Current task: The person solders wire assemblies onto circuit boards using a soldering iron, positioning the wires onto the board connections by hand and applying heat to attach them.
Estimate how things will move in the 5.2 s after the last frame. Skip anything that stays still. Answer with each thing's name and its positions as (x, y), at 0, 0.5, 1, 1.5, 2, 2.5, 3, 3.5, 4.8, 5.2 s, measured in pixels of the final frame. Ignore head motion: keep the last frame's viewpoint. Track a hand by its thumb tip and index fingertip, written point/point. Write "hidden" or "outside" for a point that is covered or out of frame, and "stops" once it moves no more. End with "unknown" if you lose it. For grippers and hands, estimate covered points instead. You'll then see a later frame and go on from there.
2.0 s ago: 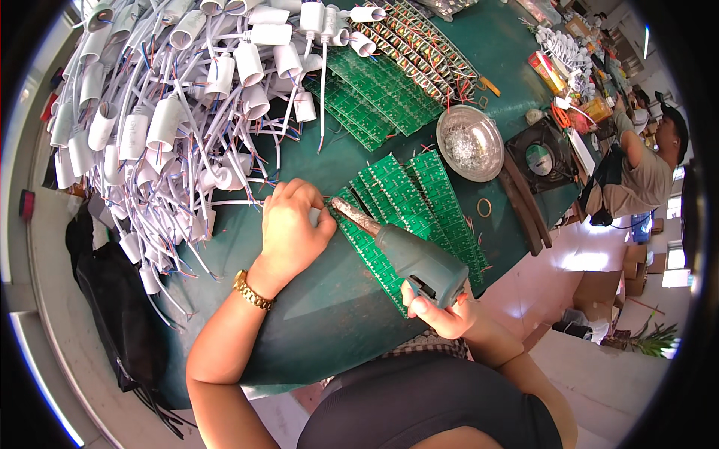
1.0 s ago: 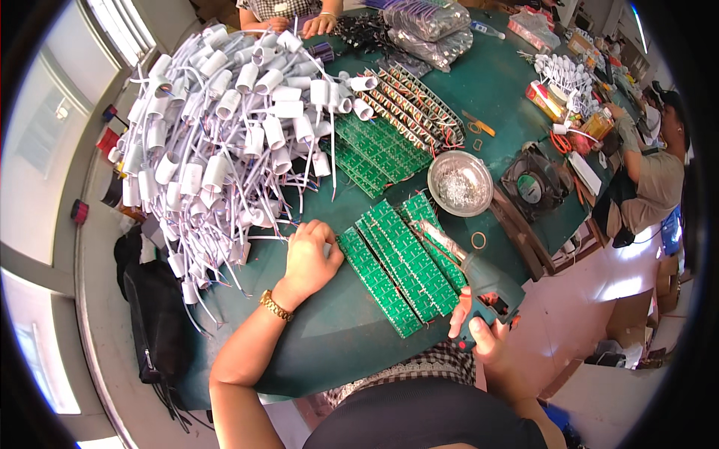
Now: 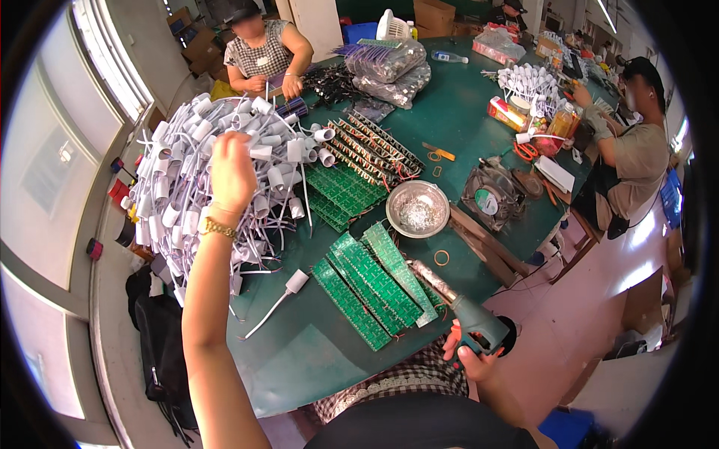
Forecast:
dark green soldering gun: (472, 317) (444, 301) (398, 301) (392, 297) (388, 299) (386, 303) (376, 307) (392, 305) (378, 310) (375, 311)
white lamp socket with wire: hidden (289, 283) (297, 282) (302, 282) stops
left hand: (242, 153)/(246, 136) (294, 286)/(296, 274) (311, 288)/(311, 277) (312, 287)/(310, 278) (315, 286)/(310, 283) stops
right hand: (460, 350)/(457, 322) (430, 337)/(425, 308) (391, 341)/(385, 326) (387, 333)/(379, 309) (386, 335)/(381, 318) (387, 337)/(379, 320) (375, 346)/(369, 316) (385, 342)/(383, 325) (375, 351)/(370, 316) (373, 350)/(368, 322)

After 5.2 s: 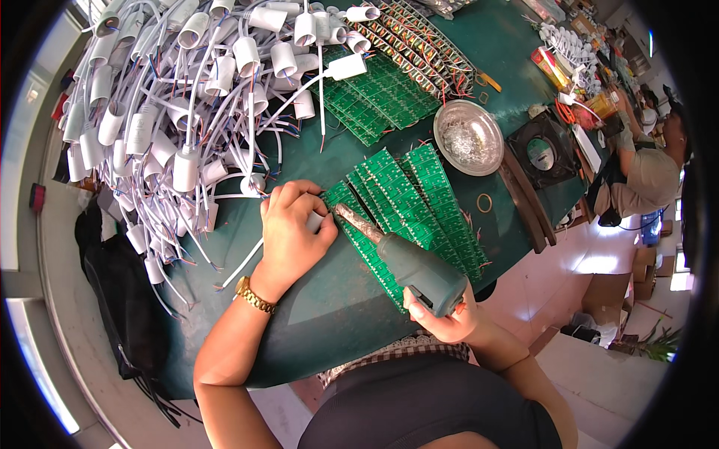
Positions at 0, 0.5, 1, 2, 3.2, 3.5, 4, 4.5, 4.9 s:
dark green soldering gun: (412, 265) (414, 266) (454, 263) (487, 273) (452, 284) (452, 277) (446, 274) (438, 281) (423, 290)
white lamp socket with wire: (315, 221) (315, 220) (316, 220) (304, 207) (312, 226) (312, 226) hidden hidden hidden
white lamp socket with wire: hidden hidden hidden hidden (315, 266) (339, 286) hidden hidden hidden
left hand: (321, 217)/(319, 215) (325, 216)/(322, 215) (325, 215)/(322, 214) (318, 222)/(319, 213) (318, 264)/(324, 250) (358, 287)/(350, 279) (326, 245)/(334, 237) (327, 233)/(333, 227) (324, 235)/(330, 227)
right hand: (406, 316)/(403, 279) (406, 315)/(404, 278) (442, 315)/(432, 277) (475, 314)/(466, 284) (446, 331)/(431, 296) (444, 324)/(434, 289) (432, 318)/(434, 295) (419, 326)/(420, 307) (415, 325)/(414, 299)

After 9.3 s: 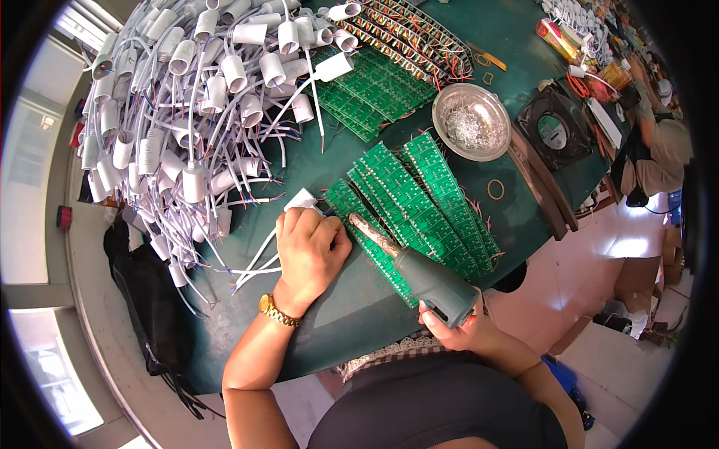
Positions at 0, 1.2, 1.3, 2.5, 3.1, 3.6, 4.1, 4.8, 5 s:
dark green soldering gun: (429, 281) (466, 281) (468, 281) (502, 269) (456, 291) (449, 292) (466, 282) stops
white lamp socket with wire: hidden hidden hidden (142, 300) (335, 257) (328, 248) (320, 282) hidden hidden
left hand: (333, 229)/(339, 227) (331, 230)/(335, 226) (334, 230)/(336, 227) (137, 294)/(152, 272) (344, 247)/(347, 241) (337, 240)/(338, 237) (327, 274)/(325, 270) (314, 211)/(313, 206) (305, 211)/(305, 207)
right hand: (420, 319)/(422, 290) (447, 326)/(438, 290) (450, 325)/(441, 291) (488, 309)/(475, 276) (437, 324)/(433, 305) (430, 325)/(430, 310) (438, 327)/(429, 293) (446, 312)/(444, 297) (450, 315)/(448, 299)

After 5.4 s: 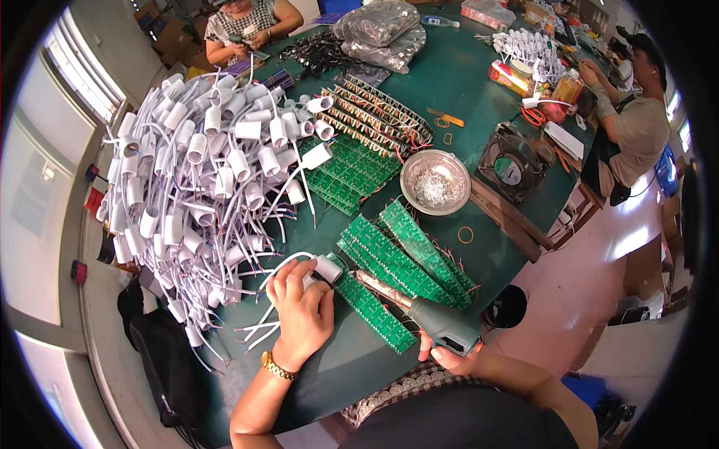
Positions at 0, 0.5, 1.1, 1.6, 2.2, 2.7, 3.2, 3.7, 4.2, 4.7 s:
dark green soldering gun: (438, 321) (434, 321) (432, 338) (424, 339) (442, 335) (432, 319) (425, 330) (421, 304) (417, 308) (428, 308)
left hand: (325, 295)/(325, 289) (333, 301)/(332, 297) (333, 303)/(332, 299) (334, 302)/(332, 298) (334, 301)/(333, 296) (333, 301)/(332, 293) (328, 296)/(328, 290) (325, 286)/(321, 269) (322, 292)/(317, 276) (328, 294)/(322, 284)
right hand: (429, 351)/(425, 342) (426, 356)/(416, 334) (423, 370)/(425, 353) (420, 368)/(420, 348) (428, 365)/(428, 353) (425, 354)/(418, 341) (414, 362)/(415, 351) (411, 340)/(408, 340) (410, 343)/(400, 329) (419, 346)/(408, 332)

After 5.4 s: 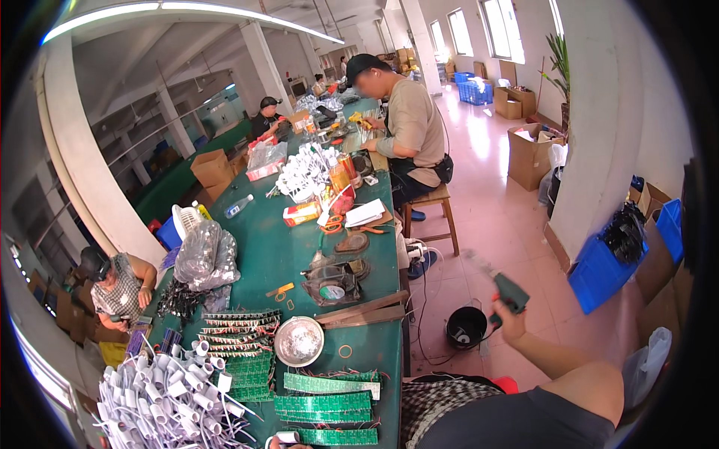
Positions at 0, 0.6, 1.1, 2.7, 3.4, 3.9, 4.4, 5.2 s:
dark green soldering gun: (508, 290) (611, 266) (599, 288) (550, 270) (623, 267) (624, 265) (542, 277) (374, 399)
left hand: (305, 447)/(300, 445) (306, 435)/(281, 427) (307, 436)/(284, 427) unknown
right hand: (500, 305)/(496, 299) (594, 261)/(604, 268) (582, 289)/(590, 290) (525, 275)/(533, 267) (612, 272)/(617, 271) (612, 269)/(619, 269) (529, 295)/(529, 282) (391, 426)/(373, 418)

